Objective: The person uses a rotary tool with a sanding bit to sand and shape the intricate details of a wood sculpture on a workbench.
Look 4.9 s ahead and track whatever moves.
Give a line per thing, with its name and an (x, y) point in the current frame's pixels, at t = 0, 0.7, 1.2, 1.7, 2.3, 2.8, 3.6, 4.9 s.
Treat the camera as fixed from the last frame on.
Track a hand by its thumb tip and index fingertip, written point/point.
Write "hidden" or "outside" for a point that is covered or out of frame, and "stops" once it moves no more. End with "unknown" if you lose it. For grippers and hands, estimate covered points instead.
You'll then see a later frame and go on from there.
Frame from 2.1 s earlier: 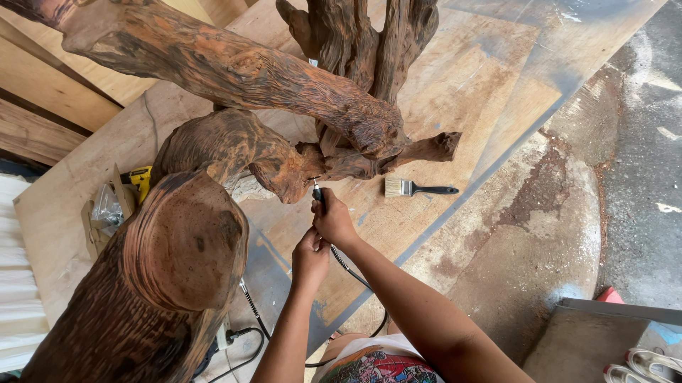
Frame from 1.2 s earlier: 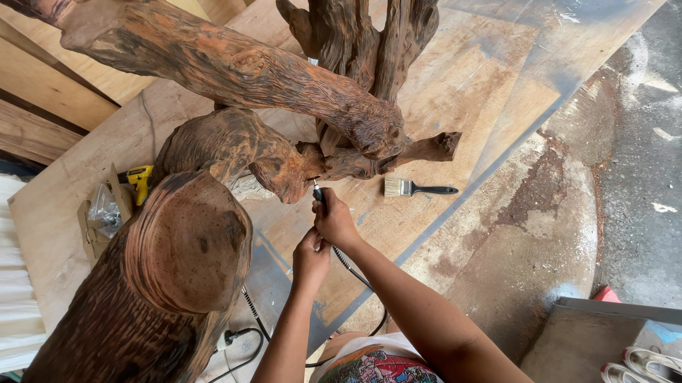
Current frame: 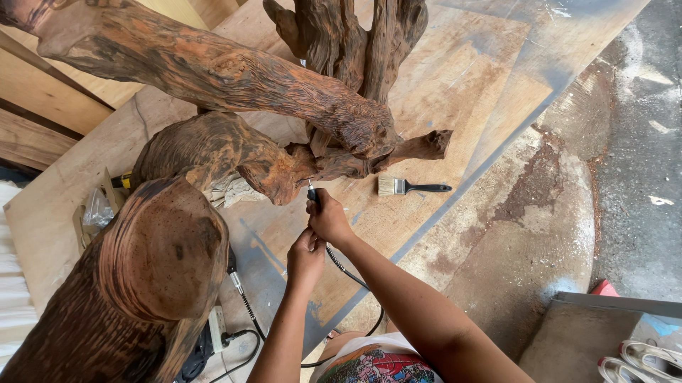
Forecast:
left hand: (325, 244)/(321, 228) (321, 247)/(318, 229) (320, 246)/(315, 228) (307, 251)/(305, 234) (303, 252)/(302, 234) (299, 257)/(304, 239) (305, 251)/(305, 231) (311, 244)/(311, 228)

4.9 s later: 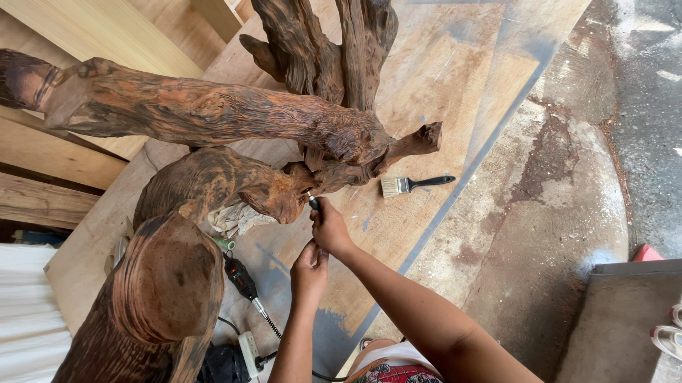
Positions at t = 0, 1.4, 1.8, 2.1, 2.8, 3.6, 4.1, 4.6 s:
left hand: (325, 256)/(323, 241) (327, 240)/(320, 235) (329, 214)/(313, 217) (337, 208)/(314, 218) (323, 211)/(314, 213) (323, 214)/(319, 217) (321, 209)/(315, 215) (319, 216)/(315, 220)

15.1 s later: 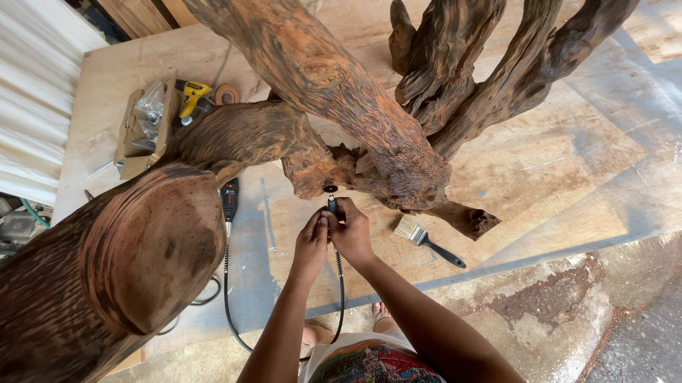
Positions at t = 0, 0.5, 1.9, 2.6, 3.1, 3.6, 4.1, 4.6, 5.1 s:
left hand: (324, 222)/(327, 211) (323, 224)/(328, 209) (319, 227)/(326, 215) (311, 233)/(318, 217) (306, 233)/(313, 220) (310, 231)/(317, 215) stops
right hand: (329, 216)/(333, 211) (329, 218)/(329, 211) (324, 216)/(327, 215) (314, 222)/(317, 219) (314, 218)/(316, 216) (315, 216)/(317, 215) (318, 216)/(321, 210) (321, 213)/(323, 207) (321, 212)/(323, 205)

